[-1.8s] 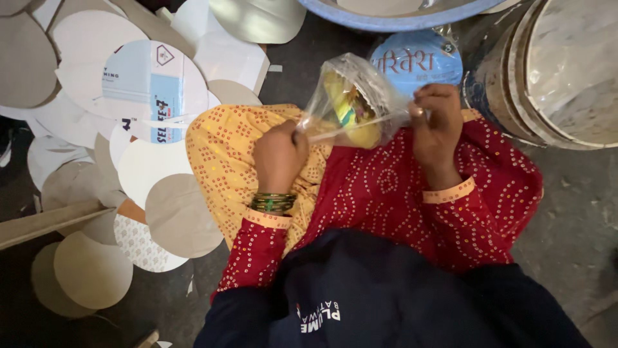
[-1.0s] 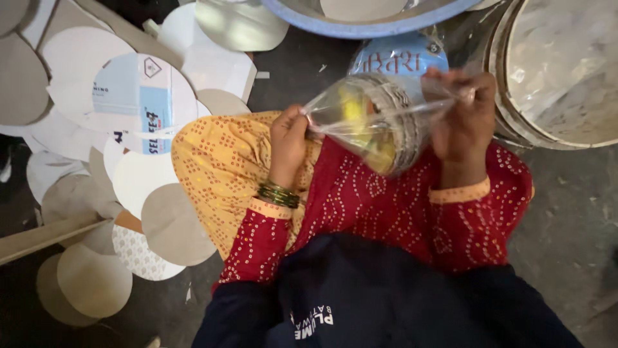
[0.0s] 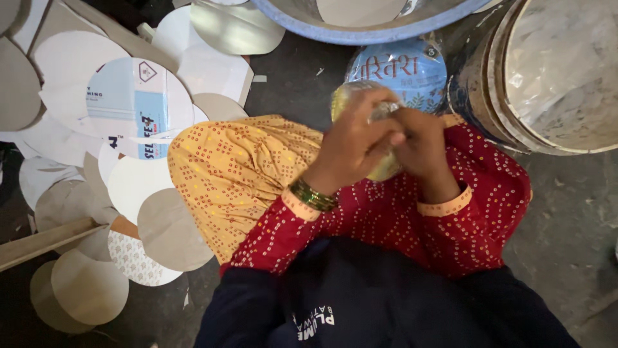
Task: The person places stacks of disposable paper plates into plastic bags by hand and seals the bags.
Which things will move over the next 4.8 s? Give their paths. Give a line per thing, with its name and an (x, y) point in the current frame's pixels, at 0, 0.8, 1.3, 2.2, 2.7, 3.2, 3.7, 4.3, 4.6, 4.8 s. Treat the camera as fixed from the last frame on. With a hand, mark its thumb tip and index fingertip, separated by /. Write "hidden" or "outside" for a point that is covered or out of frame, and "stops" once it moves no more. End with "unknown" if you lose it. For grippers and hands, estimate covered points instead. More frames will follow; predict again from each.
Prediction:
yellow paper plate stack in clear plastic bag: (367, 130) (367, 134) (365, 142) (366, 141) (367, 141) (371, 154) (374, 149) (375, 143) (369, 146) (369, 146)
left hand: (398, 138)/(390, 120) (385, 142)/(380, 106) (360, 115)/(374, 112) (396, 165)/(405, 138) (396, 192)/(400, 178) (392, 167)/(397, 168) (386, 160)/(390, 157) (384, 152)/(381, 150) (378, 150)/(378, 143) (379, 146)/(378, 138)
right hand: (385, 125)/(394, 125) (386, 134)/(385, 134) (427, 131)/(403, 134) (397, 149)/(403, 145) (373, 175)/(363, 157) (400, 162)/(387, 136) (407, 146)/(406, 142) (400, 145)/(401, 126) (392, 132)/(390, 135) (389, 137)/(388, 137)

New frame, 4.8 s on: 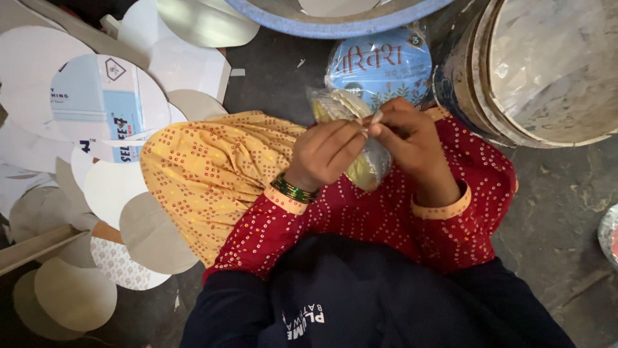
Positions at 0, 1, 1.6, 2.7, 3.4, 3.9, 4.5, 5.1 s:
yellow paper plate stack in clear plastic bag: (353, 138) (345, 145) (345, 140) (350, 149) (356, 140) (342, 145) (354, 148) (352, 150)
left hand: (363, 138)/(362, 130) (374, 136)/(357, 131) (351, 134)/(351, 129) (354, 153)/(353, 147) (363, 164)/(359, 158) (332, 125)/(334, 113) (349, 132)/(345, 129) (351, 137)/(348, 130)
right hand: (373, 127)/(372, 127) (363, 143)/(368, 139) (366, 129)/(364, 119) (364, 140)/(365, 136) (368, 167)/(372, 143) (351, 136)/(348, 122) (364, 128)/(361, 120) (364, 133)/(368, 127)

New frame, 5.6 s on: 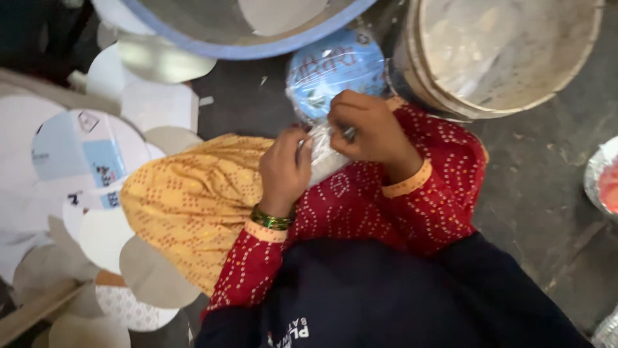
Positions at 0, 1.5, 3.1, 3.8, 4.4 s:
yellow paper plate stack in clear plastic bag: (323, 153) (367, 87) stops
empty clear plastic bag: hidden (313, 117) (354, 141) (388, 102) (228, 132)
left hand: (312, 142)/(306, 136) (327, 155)/(320, 153) outside (330, 240)/(335, 212) (246, 124)/(199, 97)
right hand: (336, 130)/(335, 120) (531, 105)/(524, 92) (350, 107)/(345, 100) (429, 79)/(435, 82) (340, 150)/(337, 131)

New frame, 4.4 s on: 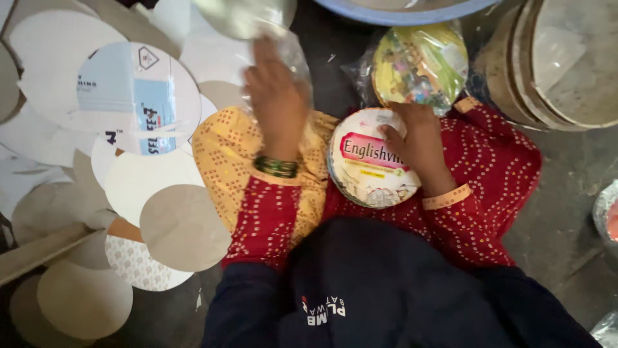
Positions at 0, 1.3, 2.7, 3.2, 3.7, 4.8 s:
empty clear plastic bag: (280, 82) (340, 121) (340, 117) stops
paper plate stack with Englishville print: (375, 159) (369, 185) (362, 188) stops
left hand: (299, 79)/(264, 36) (356, 147)/(358, 140) (359, 162)/(355, 145) (355, 156)/(363, 150) (354, 154)/(356, 142) (348, 146)/(351, 138)
right hand: (387, 127)/(392, 107) (372, 148)/(382, 139) (378, 161)/(378, 150) (385, 164)/(385, 159) (389, 164)/(387, 158) (376, 160)/(370, 153)

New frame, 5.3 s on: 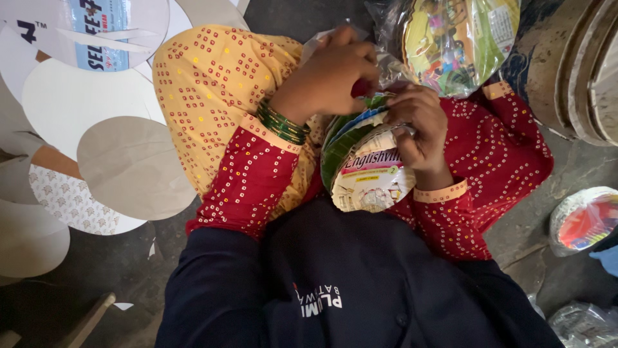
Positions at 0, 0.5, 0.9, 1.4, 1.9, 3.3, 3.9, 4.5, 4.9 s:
left hand: (360, 111)/(365, 95) (362, 98)/(369, 85) (365, 102)/(375, 93) (375, 115)/(379, 104) (364, 116)/(370, 103) (366, 121)/(373, 106) (366, 103)/(372, 96) (359, 115)/(364, 105) (357, 122)/(367, 101)
right hand: (400, 124)/(390, 120) (399, 130)/(398, 125) (395, 129)/(395, 124) (392, 128)/(393, 122) (395, 126)/(394, 126) (396, 131)/(397, 129) (404, 143)/(405, 137) (399, 133)/(397, 131) (399, 133)/(398, 129)

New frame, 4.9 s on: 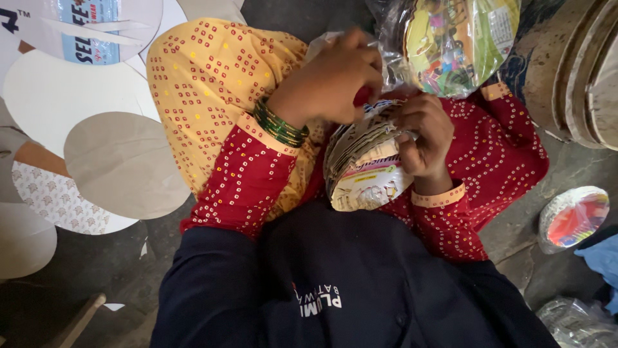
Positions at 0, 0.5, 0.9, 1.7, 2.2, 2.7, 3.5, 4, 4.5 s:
left hand: (358, 120)/(369, 98) (360, 124)/(361, 113) (360, 126)/(363, 111) (355, 126)/(367, 115) (363, 103)/(366, 104) (359, 112)/(363, 108) (361, 115)/(372, 109) (378, 116)/(373, 105) (377, 122)/(371, 108)
right hand: (401, 132)/(399, 128) (394, 130)/(396, 128) (395, 132)/(396, 128) (394, 138)/(396, 130) (394, 133)/(394, 125) (392, 129)/(394, 124) (400, 136)/(399, 131) (402, 144)/(406, 139) (402, 148)/(405, 144)

